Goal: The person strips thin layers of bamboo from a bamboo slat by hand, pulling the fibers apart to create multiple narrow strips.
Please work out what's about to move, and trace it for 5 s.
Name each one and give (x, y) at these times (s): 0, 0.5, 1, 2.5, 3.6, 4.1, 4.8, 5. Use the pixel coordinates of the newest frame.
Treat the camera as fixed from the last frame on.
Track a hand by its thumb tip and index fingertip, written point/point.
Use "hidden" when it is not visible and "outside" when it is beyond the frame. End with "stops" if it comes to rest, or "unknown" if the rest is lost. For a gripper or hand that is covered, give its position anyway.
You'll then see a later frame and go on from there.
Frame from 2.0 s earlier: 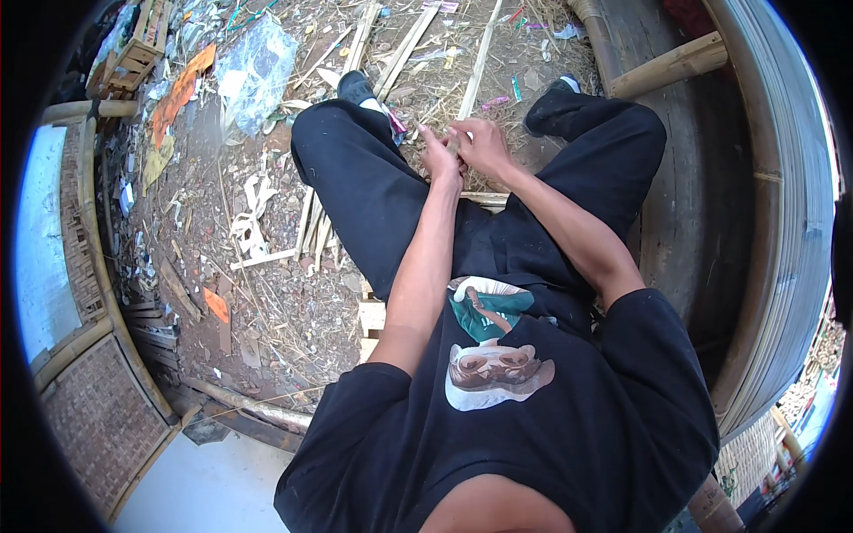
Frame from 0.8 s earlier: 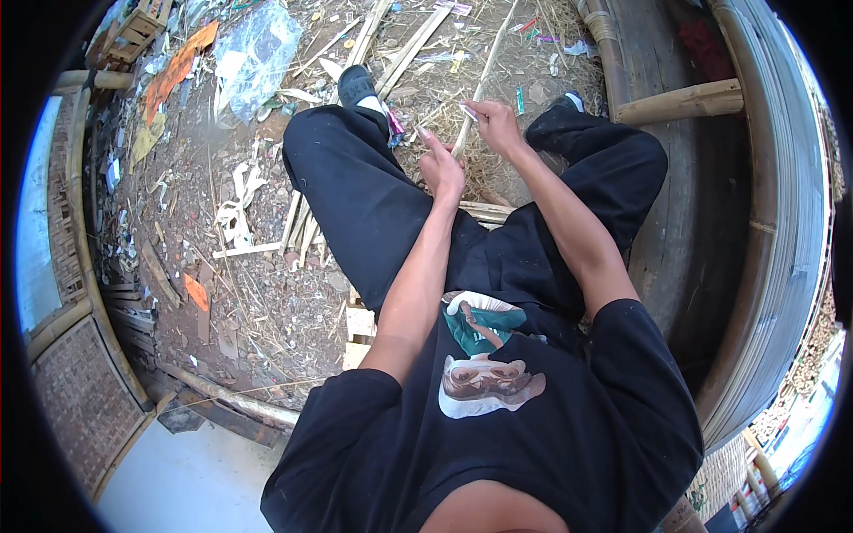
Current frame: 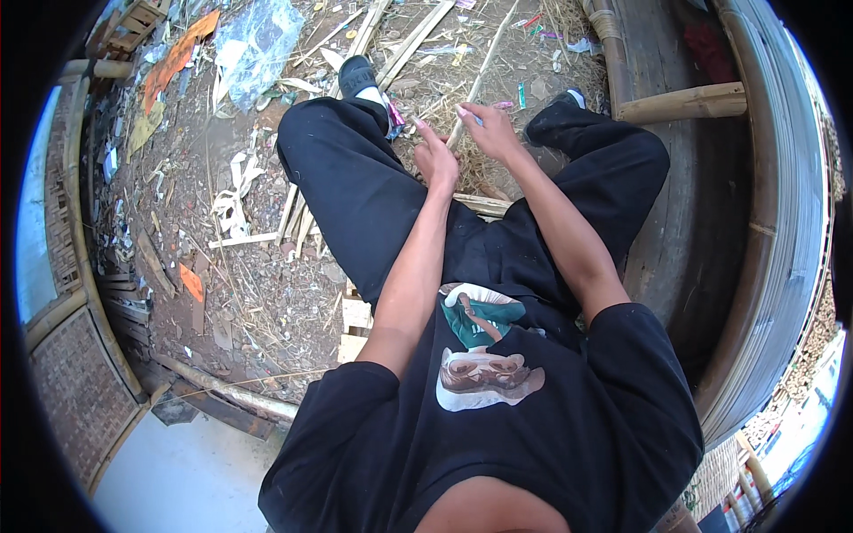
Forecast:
small metal blade: (473, 117) (464, 126) (484, 105) (473, 107) (489, 108) (481, 97) (478, 99) (460, 116)
right hand: (464, 111)/(462, 102) (451, 118)/(454, 114) (480, 103)/(480, 97) (474, 102)/(463, 91) (475, 102)/(481, 98) (482, 94)/(474, 85) (475, 99)/(468, 90) (461, 115)/(453, 106)

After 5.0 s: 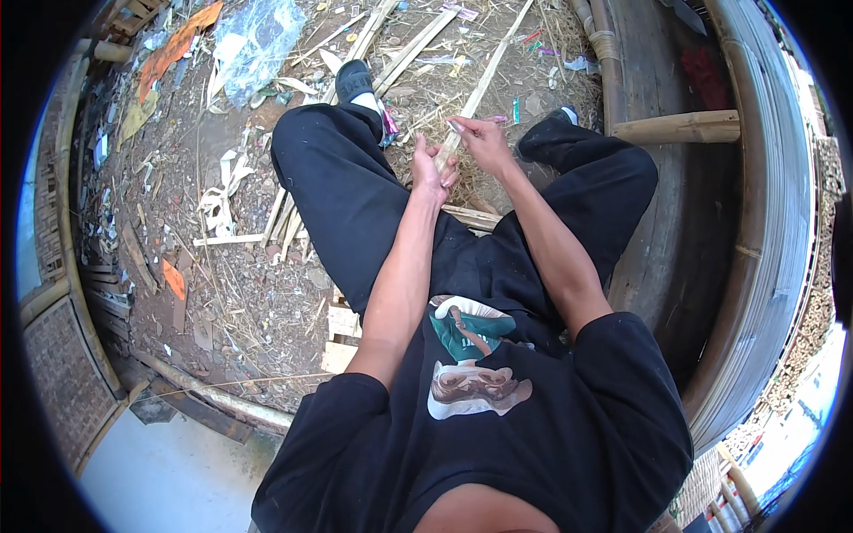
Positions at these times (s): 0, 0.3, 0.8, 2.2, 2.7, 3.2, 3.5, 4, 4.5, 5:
small metal blade: (457, 128) (486, 106) (481, 106) (470, 116) (484, 130) (525, 147) (488, 132) (473, 120) (463, 131) (458, 138)
left hand: (415, 127)/(444, 141) (422, 126)/(450, 140) (424, 128)/(452, 143) (420, 128)/(452, 143) (416, 125)/(451, 139) (417, 125)/(448, 143) (424, 122)/(455, 141) (432, 124)/(468, 143) (423, 125)/(458, 152) (414, 126)/(455, 146)
right hand: (458, 127)/(450, 117) (482, 107)/(479, 91) (483, 101)/(477, 89) (472, 111)/(473, 106) (483, 129)/(476, 121) (508, 146)/(517, 129) (491, 130)/(486, 119) (479, 119)/(470, 105) (470, 130)/(459, 116) (464, 137)/(454, 122)

